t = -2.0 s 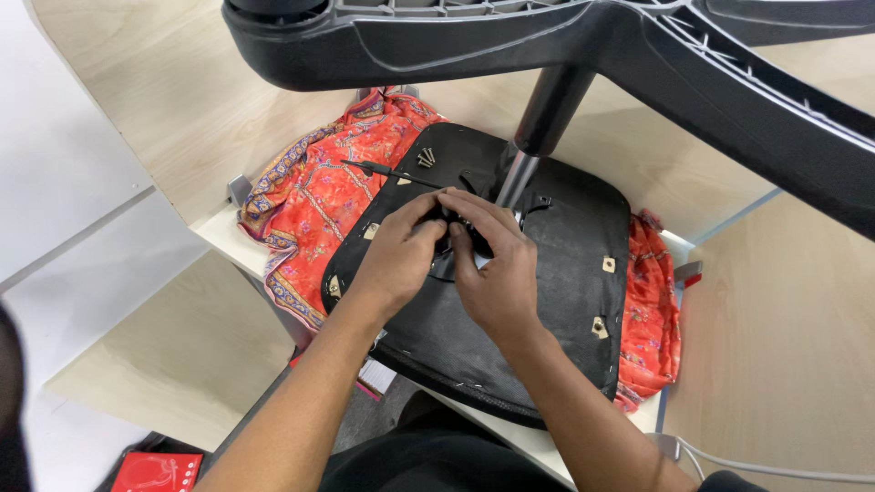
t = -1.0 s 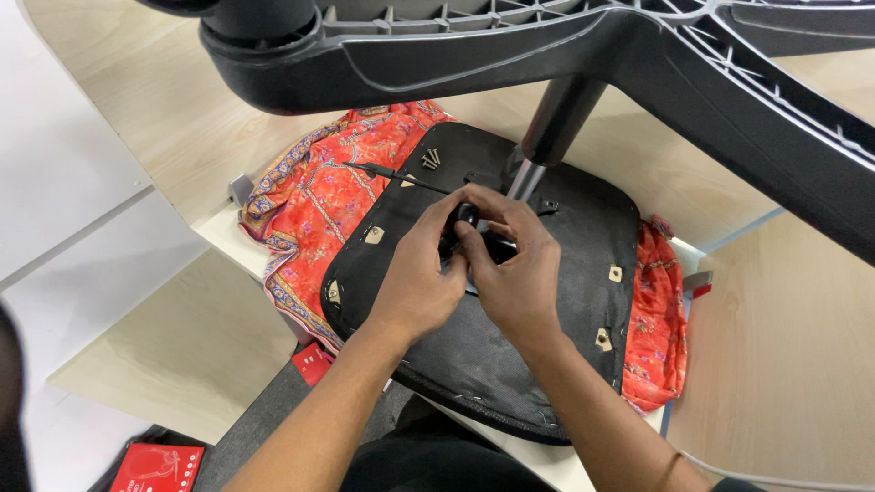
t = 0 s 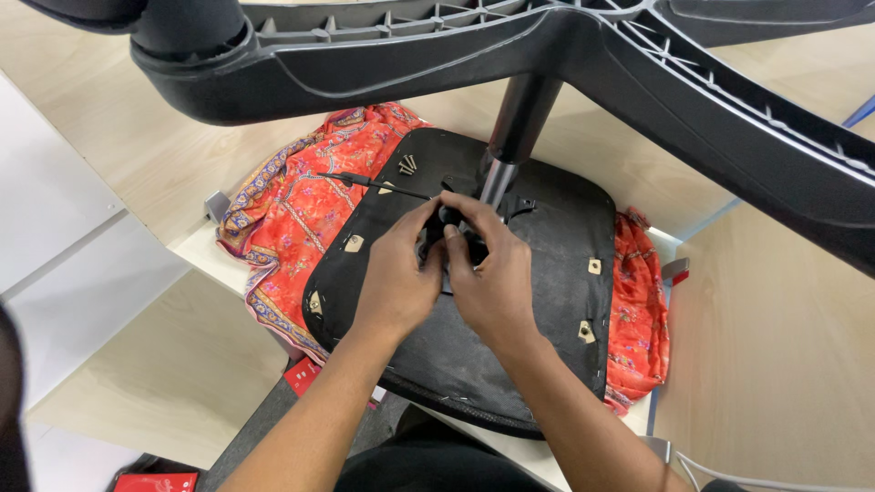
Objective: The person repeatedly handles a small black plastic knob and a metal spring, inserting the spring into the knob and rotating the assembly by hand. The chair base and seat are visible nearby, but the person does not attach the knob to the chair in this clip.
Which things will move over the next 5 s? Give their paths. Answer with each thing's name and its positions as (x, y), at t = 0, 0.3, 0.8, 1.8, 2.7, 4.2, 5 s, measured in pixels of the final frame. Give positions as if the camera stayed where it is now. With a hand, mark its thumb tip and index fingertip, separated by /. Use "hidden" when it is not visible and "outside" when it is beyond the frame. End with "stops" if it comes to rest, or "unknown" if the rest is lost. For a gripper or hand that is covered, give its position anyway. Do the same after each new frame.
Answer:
left hand: (443, 240)/(440, 197) (449, 238)/(444, 196) (444, 243)/(440, 193) (431, 238)/(411, 216) (435, 243)/(421, 210) (436, 238)/(430, 195) (442, 243)/(440, 204)
right hand: (445, 231)/(445, 199) (446, 224)/(452, 188) (442, 228)/(445, 191) (417, 239)/(422, 211) (420, 242)/(422, 213) (432, 226)/(427, 195) (437, 230)/(437, 200)

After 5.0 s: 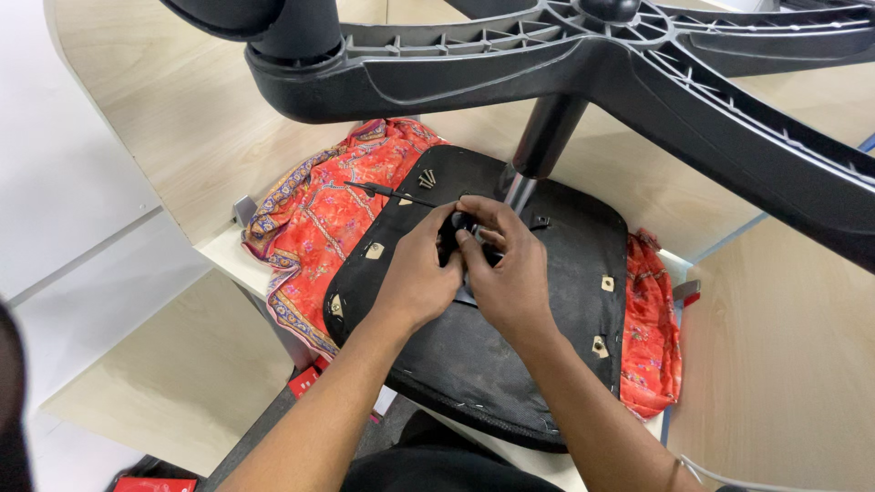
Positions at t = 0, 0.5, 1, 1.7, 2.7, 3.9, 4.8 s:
black plastic knob: (462, 235) (459, 242) (460, 242) (465, 243) (466, 243) (464, 258) (464, 246)
left hand: (461, 246)/(460, 209) (456, 250)/(454, 209) (455, 253)/(451, 199) (457, 251)/(446, 217) (465, 244)/(467, 212) (468, 262)/(454, 231) (463, 251)/(459, 212)
right hand: (459, 231)/(461, 204) (457, 238)/(457, 210) (457, 244)/(451, 217) (452, 242)/(462, 212) (464, 243)/(463, 217) (452, 255)/(468, 224) (456, 241)/(461, 206)

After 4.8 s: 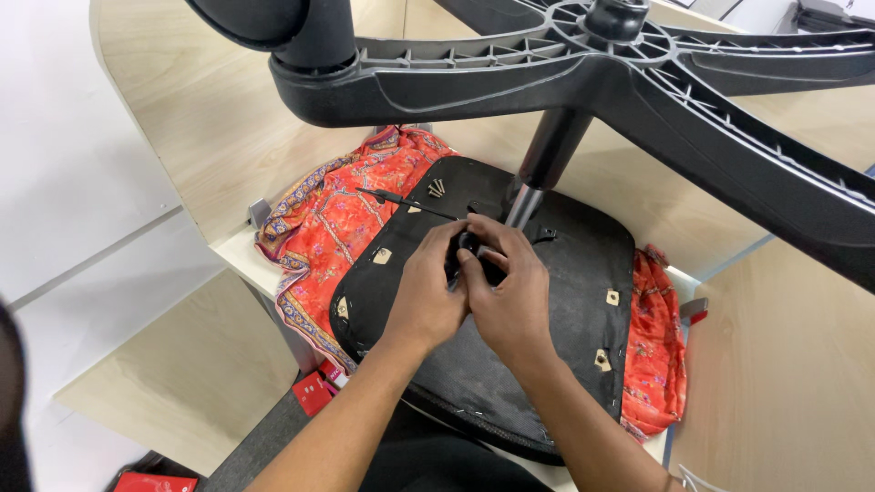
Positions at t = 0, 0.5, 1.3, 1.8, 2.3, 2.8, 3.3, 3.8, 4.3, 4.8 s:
right hand: (462, 251)/(468, 217) (466, 252)/(471, 213) (468, 248)/(477, 215) (473, 247)/(477, 216) (473, 252)/(470, 221) (470, 251)/(464, 223) (464, 260)/(463, 230) (472, 257)/(479, 233) (464, 259)/(468, 241) (467, 256)/(468, 229)

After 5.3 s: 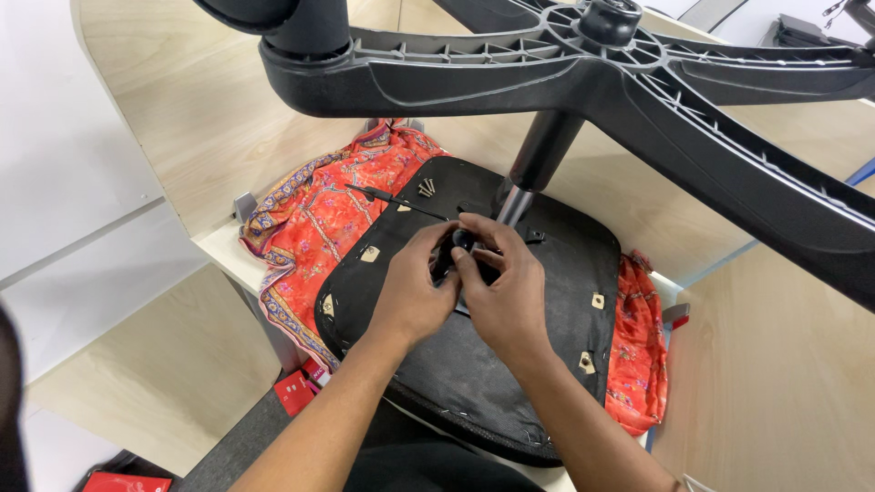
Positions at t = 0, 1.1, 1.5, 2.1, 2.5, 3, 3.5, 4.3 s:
left hand: (462, 265)/(458, 227) (453, 260)/(440, 231) (453, 265)/(429, 236) (454, 265)/(448, 220) (452, 260)/(447, 220) (451, 257)/(448, 216) (450, 261)/(441, 220) (455, 259)/(448, 225)
right hand: (457, 249)/(462, 219) (440, 251)/(442, 229) (437, 263)/(439, 240) (456, 242)/(457, 209) (455, 244)/(454, 210) (459, 243)/(450, 212) (449, 251)/(441, 224) (453, 247)/(449, 214)

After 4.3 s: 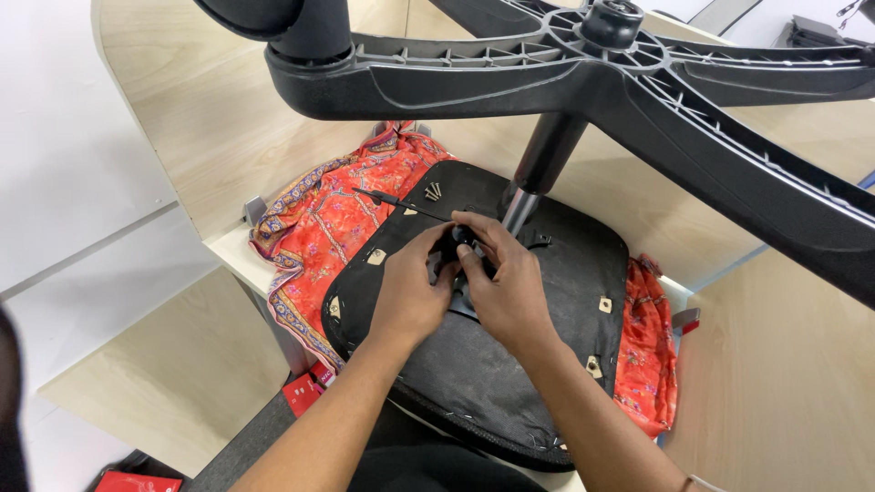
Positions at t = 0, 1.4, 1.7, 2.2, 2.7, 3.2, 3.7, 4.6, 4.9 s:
black plastic knob: (459, 249) (458, 250) (459, 252) (460, 251) (462, 249) (462, 257) (461, 268) (467, 262) (464, 254)
right hand: (458, 248)/(454, 214) (458, 248)/(455, 216) (453, 252)/(457, 213) (455, 247)/(456, 213) (460, 246)/(457, 213) (461, 256)/(462, 224) (461, 274)/(468, 243) (463, 260)/(470, 231) (463, 256)/(466, 222)

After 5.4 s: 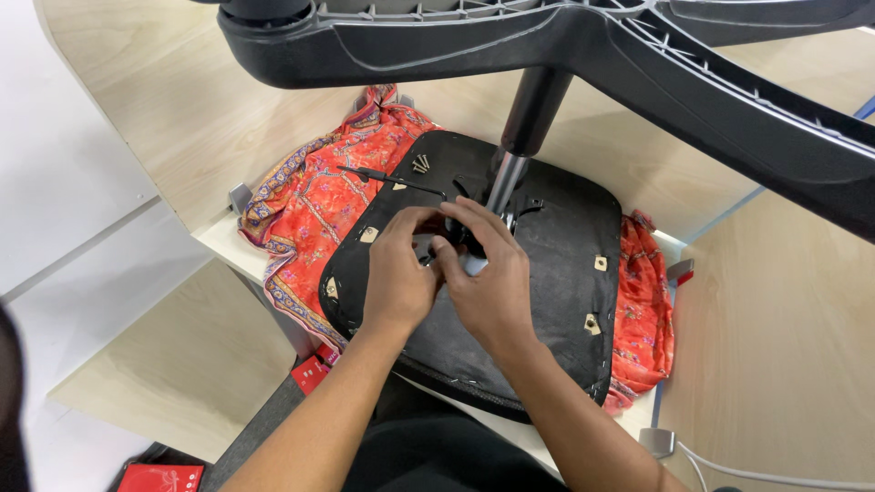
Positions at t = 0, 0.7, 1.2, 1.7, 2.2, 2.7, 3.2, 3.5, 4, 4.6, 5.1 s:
right hand: (439, 239)/(446, 203) (438, 235)/(438, 197) (439, 230)/(435, 200) (435, 241)/(436, 214) (443, 234)/(443, 208) (445, 224)/(444, 188) (439, 230)/(444, 210) (437, 237)/(440, 203) (427, 244)/(430, 215) (449, 230)/(454, 185) (444, 231)/(443, 193)

